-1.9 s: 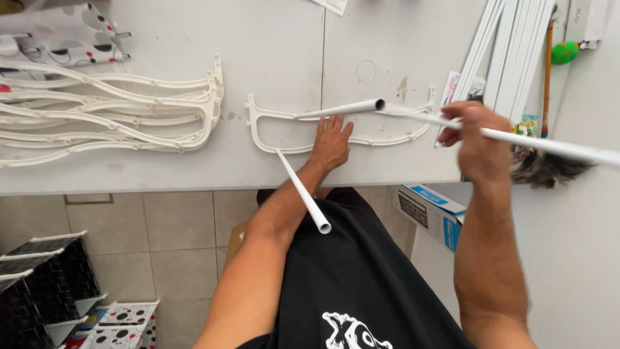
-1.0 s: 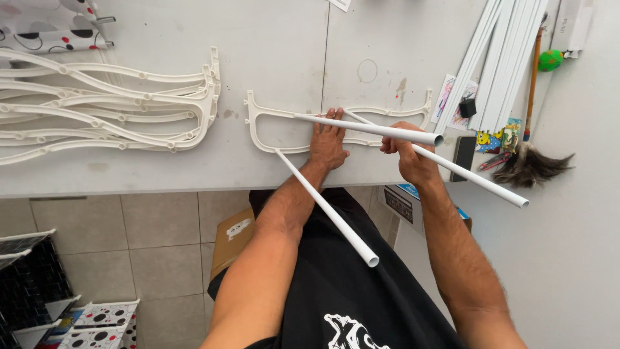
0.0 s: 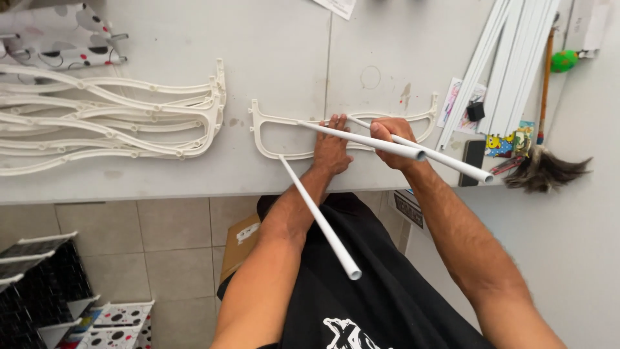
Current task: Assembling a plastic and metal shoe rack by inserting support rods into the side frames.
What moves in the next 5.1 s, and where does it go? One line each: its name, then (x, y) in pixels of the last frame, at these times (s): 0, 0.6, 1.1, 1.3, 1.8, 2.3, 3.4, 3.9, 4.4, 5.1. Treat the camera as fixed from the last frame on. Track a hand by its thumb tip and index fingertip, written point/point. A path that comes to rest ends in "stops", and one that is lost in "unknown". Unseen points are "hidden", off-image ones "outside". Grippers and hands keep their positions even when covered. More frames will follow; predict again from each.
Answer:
white metal rod: (417, 147) (446, 124) stops
white metal rod: hidden (475, 75) (477, 75) (512, 77) (592, 128) (443, 236) (413, 194) (408, 180) (407, 189) (407, 189)
left hand: (353, 158)/(348, 129) (345, 166)/(343, 146) (337, 200)/(329, 185) (335, 195)/(328, 179) (332, 181)/(328, 165) (322, 178)/(335, 151) (324, 175)/(332, 151) (332, 182)/(330, 151) (324, 180)/(321, 162) (350, 209)/(340, 196)
right hand: (372, 121)/(383, 150) (426, 156)/(429, 149) (439, 128)/(438, 131) (479, 112)/(482, 111) outside (398, 193)/(386, 193) (366, 167)/(375, 180) (361, 158)/(367, 168) (416, 167)/(416, 158) (451, 112)/(450, 122)

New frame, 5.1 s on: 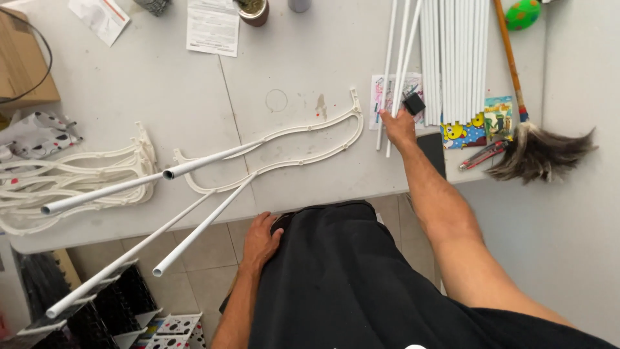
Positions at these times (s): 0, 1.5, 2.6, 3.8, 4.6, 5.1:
white metal rod: (405, 68) (410, 162) (348, 167) (313, 136) (316, 135) (315, 130)
white metal rod: (399, 63) (314, 187) (314, 187) (314, 187) (314, 187) (398, 198)
left hand: (282, 230)/(275, 218) (301, 195)/(298, 190) (306, 195)/(304, 184) (304, 194)/(301, 183) (301, 194)/(299, 186) (329, 215)/(324, 210)
right hand: (379, 112)/(390, 121) (402, 148)/(394, 147) (311, 145)/(310, 154) (299, 119)/(297, 132) (295, 130)/(307, 141) (336, 219)/(337, 200)

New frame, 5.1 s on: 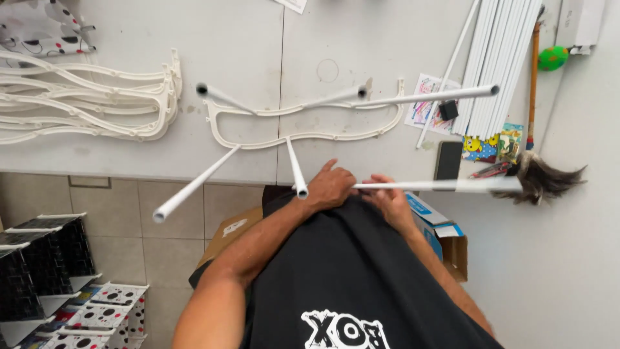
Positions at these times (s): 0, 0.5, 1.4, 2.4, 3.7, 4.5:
white metal rod: (431, 185) (422, 183) (386, 180) (383, 152) (390, 153) (390, 153)
white metal rod: (449, 70) (449, 70) (449, 70) (449, 70) (517, 64) (568, 89)
left hand: (358, 191)/(352, 185) (330, 169)/(334, 146) (326, 165)/(329, 149) (321, 166)/(325, 149) (377, 180)/(374, 167) (382, 154)/(386, 130)
right hand: (377, 192)/(374, 176) (388, 156)/(365, 160) (360, 148)/(352, 164) (340, 152)/(349, 134) (442, 126)/(445, 117) (571, 70)/(536, 101)

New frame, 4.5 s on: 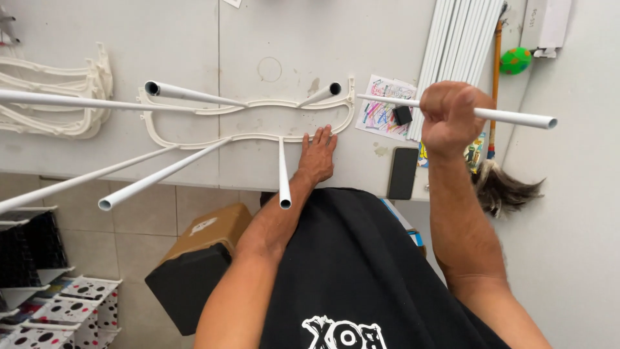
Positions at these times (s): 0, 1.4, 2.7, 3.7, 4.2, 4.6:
white metal rod: (455, 111) (407, 103) (421, 91) stops
white metal rod: hidden hidden (430, 64) (505, 146) (426, 171) (406, 175)
left hand: (330, 163)/(334, 137) (328, 162)/(335, 134) (322, 184)/(325, 170) (332, 166)/(333, 150) (327, 164)/(334, 139) (328, 164)/(334, 139)
right hand: (479, 87)/(449, 118) (381, 92)/(385, 110) (411, 121)/(416, 125) (451, 145)/(437, 165) (391, 143)/(379, 166) (371, 148)/(364, 169)

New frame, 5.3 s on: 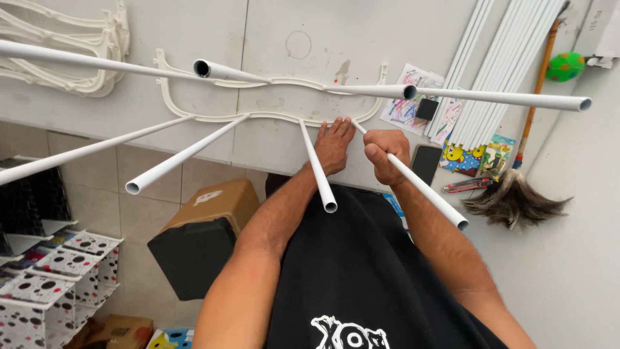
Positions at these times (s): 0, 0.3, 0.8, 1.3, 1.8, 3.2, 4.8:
white metal rod: (409, 174) (388, 153) (405, 170) (400, 165) (424, 145) hidden hidden
left hand: (344, 155)/(354, 128) (340, 154)/(352, 129) (341, 148)/(354, 125) (345, 144)/(352, 125) (293, 185)/(295, 181) outside unknown
right hand: (366, 139)/(381, 161) (344, 135)/(369, 150) (402, 164)/(390, 178) (374, 174)/(385, 179) (378, 187)/(383, 166) (260, 213)/(275, 199) unknown

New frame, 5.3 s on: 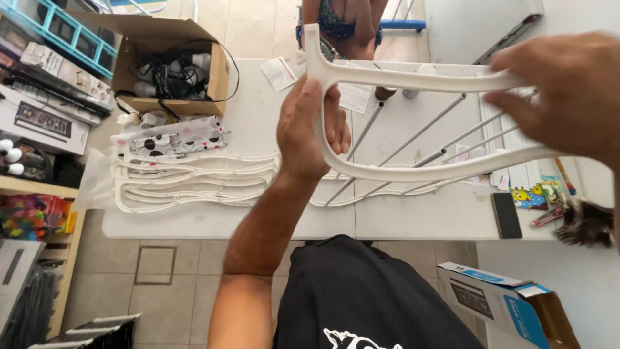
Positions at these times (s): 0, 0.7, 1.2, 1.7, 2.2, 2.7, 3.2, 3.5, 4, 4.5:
curved white plastic side frame: (465, 121) (479, 106) (463, 104) (452, 104) (455, 103) (436, 107) (430, 109) stops
left hand: (314, 83)/(338, 100) (382, 110)/(388, 101) (385, 105)/(394, 108) (379, 101)/(383, 118) (352, 159)/(362, 135) (367, 167)/(372, 157) (364, 169)/(374, 166) (364, 169)/(374, 166) (362, 162)/(374, 165) (357, 158)/(370, 168)
right hand: (503, 101)/(496, 78) (392, 84)/(393, 96) (379, 87)/(380, 97) (374, 91)/(375, 100) (377, 85)/(374, 91) (363, 153)/(351, 137) (369, 155)/(353, 148) (370, 157)/(353, 149) (366, 154)/(348, 145) (367, 158)/(347, 145)

